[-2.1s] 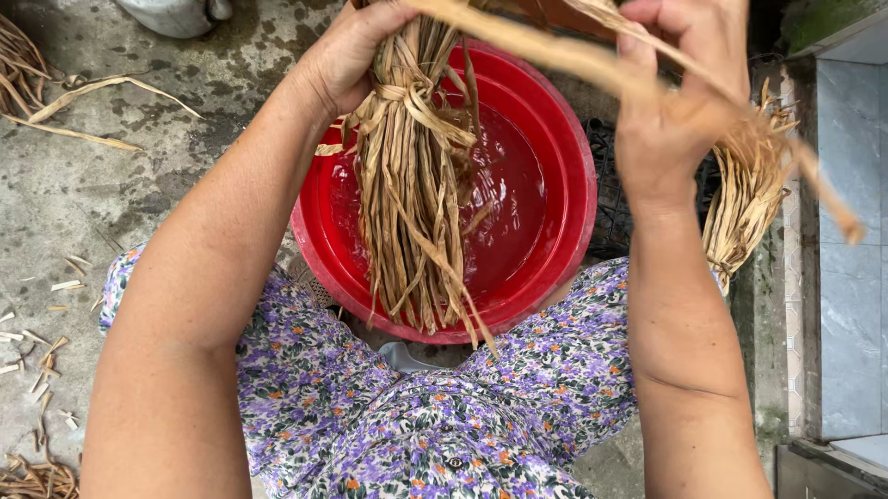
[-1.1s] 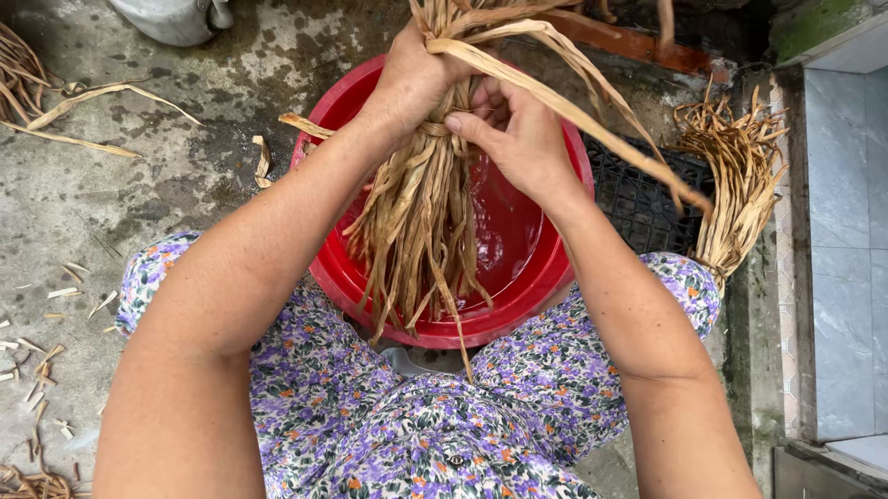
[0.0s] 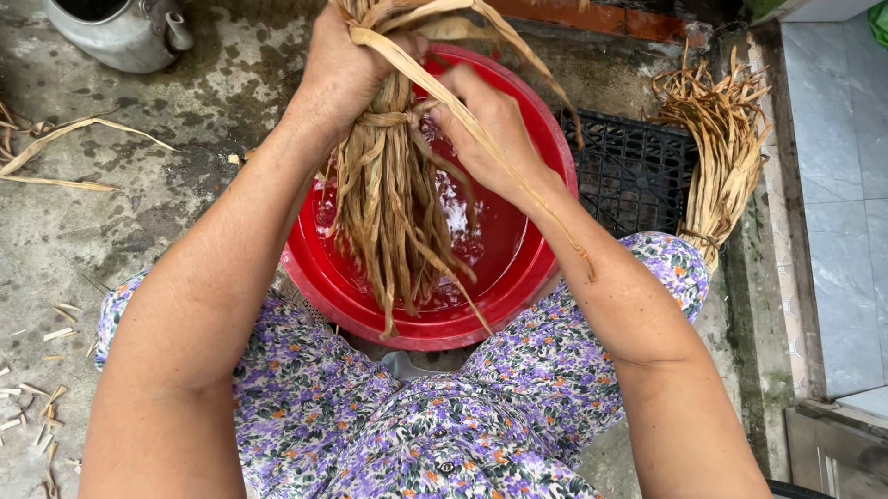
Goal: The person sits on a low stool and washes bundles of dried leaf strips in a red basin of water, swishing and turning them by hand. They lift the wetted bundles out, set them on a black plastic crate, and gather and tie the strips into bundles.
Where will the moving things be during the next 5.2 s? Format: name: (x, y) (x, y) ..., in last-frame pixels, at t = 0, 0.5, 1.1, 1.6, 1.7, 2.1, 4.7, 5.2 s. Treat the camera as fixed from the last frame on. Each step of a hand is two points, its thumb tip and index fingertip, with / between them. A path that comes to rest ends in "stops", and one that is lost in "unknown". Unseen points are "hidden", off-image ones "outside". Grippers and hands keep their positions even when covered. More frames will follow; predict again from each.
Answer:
large bundle of dried leaf strips: (382, 152) (379, 153) (329, 131) hidden hidden hidden (244, 102) (186, 166)
dried leaf tie strip: (395, 119) (399, 111) (290, 104) (297, 112) (299, 114) (304, 119) (132, 53) (300, 131)
left hand: (415, 44)/(402, 11) (403, 45)/(393, 13) (341, 58)/(332, 29) unknown
right hand: (432, 112)/(438, 105) (421, 115)/(427, 103) (333, 73)/(320, 62) (316, 88)/(302, 115) (340, 66)/(320, 66) (348, 135)/(349, 152) (215, 26)/(208, 8) (344, 191)/(351, 182)

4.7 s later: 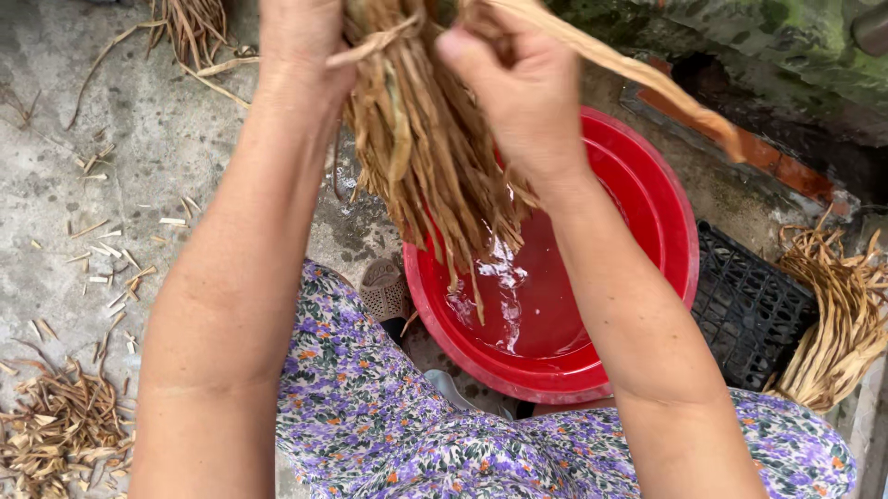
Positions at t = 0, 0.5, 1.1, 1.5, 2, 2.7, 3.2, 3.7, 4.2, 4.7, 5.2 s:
large bundle of dried leaf strips: (416, 97) (346, 130) (249, 175) (325, 176) stops
dried leaf tie strip: (395, 36) (451, 143) (540, 234) (559, 267) (518, 253) (585, 246) (551, 238) (534, 251) (526, 269) (589, 271) (710, 315)
right hand: (471, 42)/(473, 26) (473, 210)/(482, 205) (561, 257)/(555, 256) (574, 286)/(571, 288) (519, 299)/(511, 306) (566, 242)/(558, 257) (603, 256)/(591, 266) (528, 278)/(518, 279) (513, 284)/(509, 289) (582, 260)/(573, 253) (718, 308)/(706, 295)

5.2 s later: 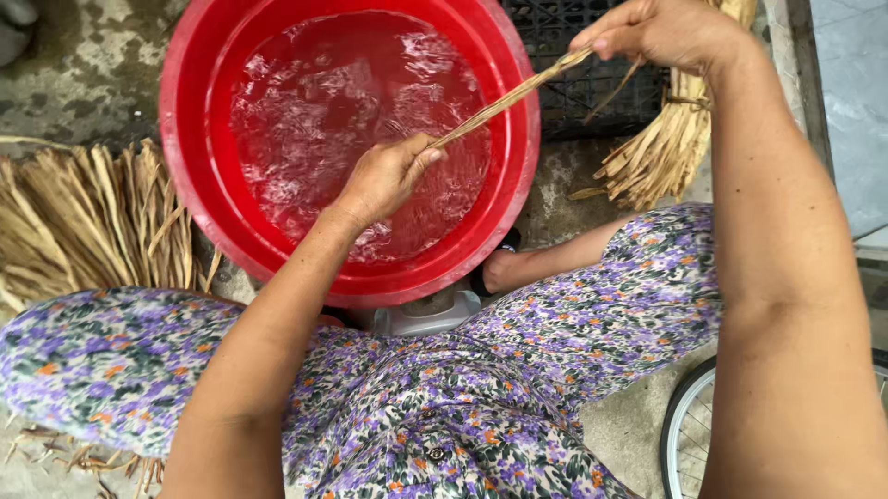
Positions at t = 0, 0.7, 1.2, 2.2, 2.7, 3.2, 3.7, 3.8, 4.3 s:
dried leaf tie strip: (506, 100) (636, 86) (630, 85) (599, 90) stops
left hand: (441, 155)/(430, 158) (551, 138)/(546, 141) (537, 148)/(547, 99) (501, 191)/(515, 159) (333, 247)/(326, 211) (33, 318)/(4, 304) (260, 307)/(151, 321) (265, 310)/(176, 317) (165, 284)/(101, 303)
right hand: (595, 53)/(579, 49) (658, 91)/(647, 86) (664, 67)/(660, 65) unknown

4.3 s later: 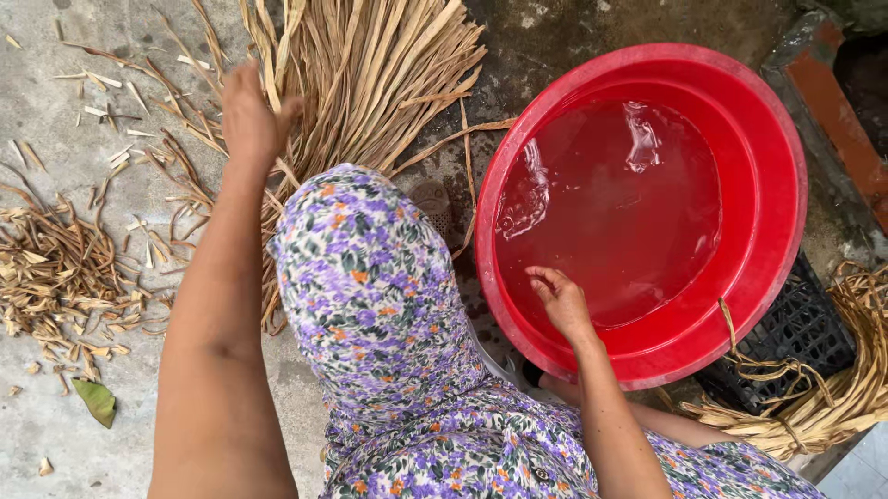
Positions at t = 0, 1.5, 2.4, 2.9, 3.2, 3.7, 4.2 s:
small bunch of dried leaf strips: (277, 76) (280, 10) (661, 97) (708, 136) (654, 164) (614, 178) (630, 150)
left hand: (310, 92)/(251, 44) (303, 25)/outside (520, 111)/(533, 88) (418, 15)/outside (483, 124)/(482, 76) (478, 177)/(470, 150) (523, 147)/(518, 139)
right hand: (534, 282)/(530, 270) (509, 205)/(551, 153) (720, 123)/(730, 116) (702, 171)/(743, 147) (633, 199)/(652, 192) (574, 217)/(577, 216) (575, 193)/(580, 181)

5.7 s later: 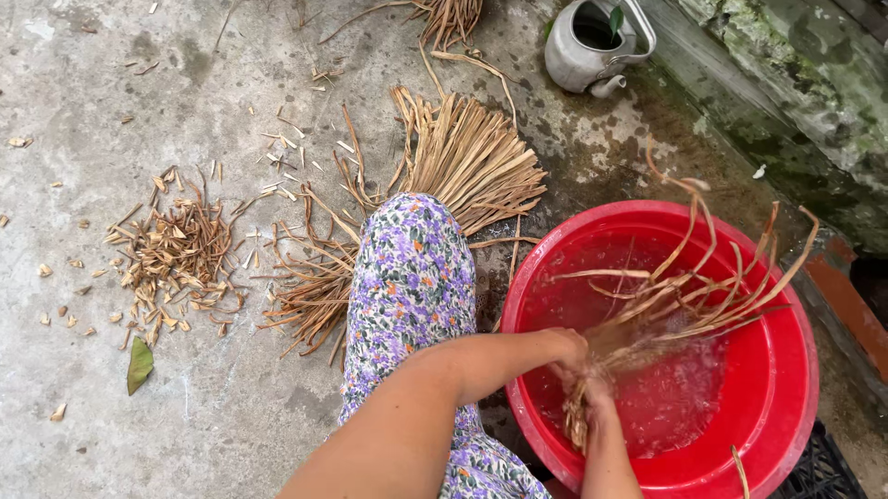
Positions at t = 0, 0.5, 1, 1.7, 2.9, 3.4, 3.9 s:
small bunch of dried leaf strips: (638, 333) (655, 339) (661, 360) (654, 352) (603, 363) (726, 341) (685, 327)
left hand: (598, 377)/(582, 360) (621, 348)/(621, 323) (650, 332)/(639, 313) (552, 421)/(534, 403) (491, 353)/(472, 340) (536, 306)/(561, 281) (571, 348)/(568, 325)
right hand: (572, 355)/(565, 360) (610, 336)/(616, 338) (638, 330)/(636, 322) (612, 331)/(601, 334) (598, 363)/(625, 369) (695, 328)/(713, 324) (712, 311)/(743, 315)

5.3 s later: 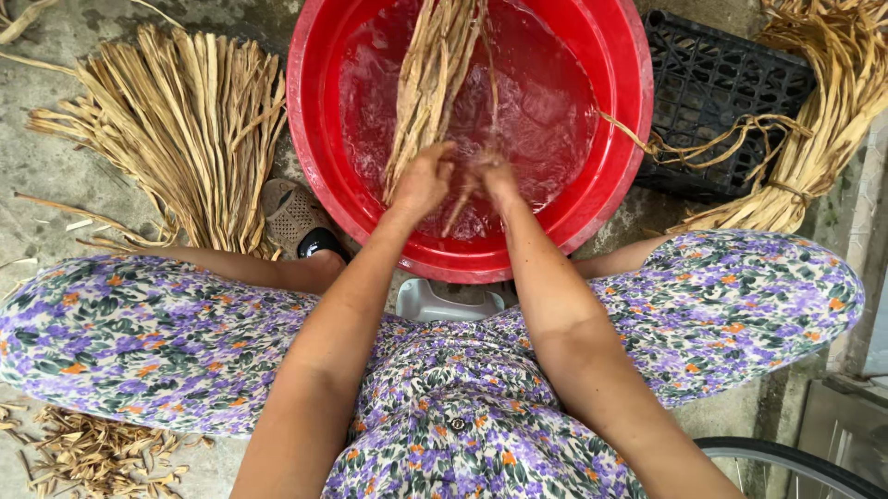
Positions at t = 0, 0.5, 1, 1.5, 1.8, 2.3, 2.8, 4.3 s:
single dried leaf strip: (491, 118) (502, 119) (443, 159) (444, 136) (481, 176) (336, 72) (375, 89) (430, 168)
left hand: (454, 159)/(450, 132) (471, 191)/(483, 198) (447, 179)/(459, 180) (443, 159)/(457, 153) (457, 196)/(473, 200) (367, 115)/(376, 100) (421, 146)/(434, 136) (441, 178)/(447, 189)
right hand: (469, 145)/(462, 151) (500, 122)/(487, 131) (445, 122)/(431, 130) (562, 71)/(498, 84) (483, 127)/(475, 126) (440, 134)/(444, 127) (478, 127)/(471, 133) (440, 126)/(427, 134)

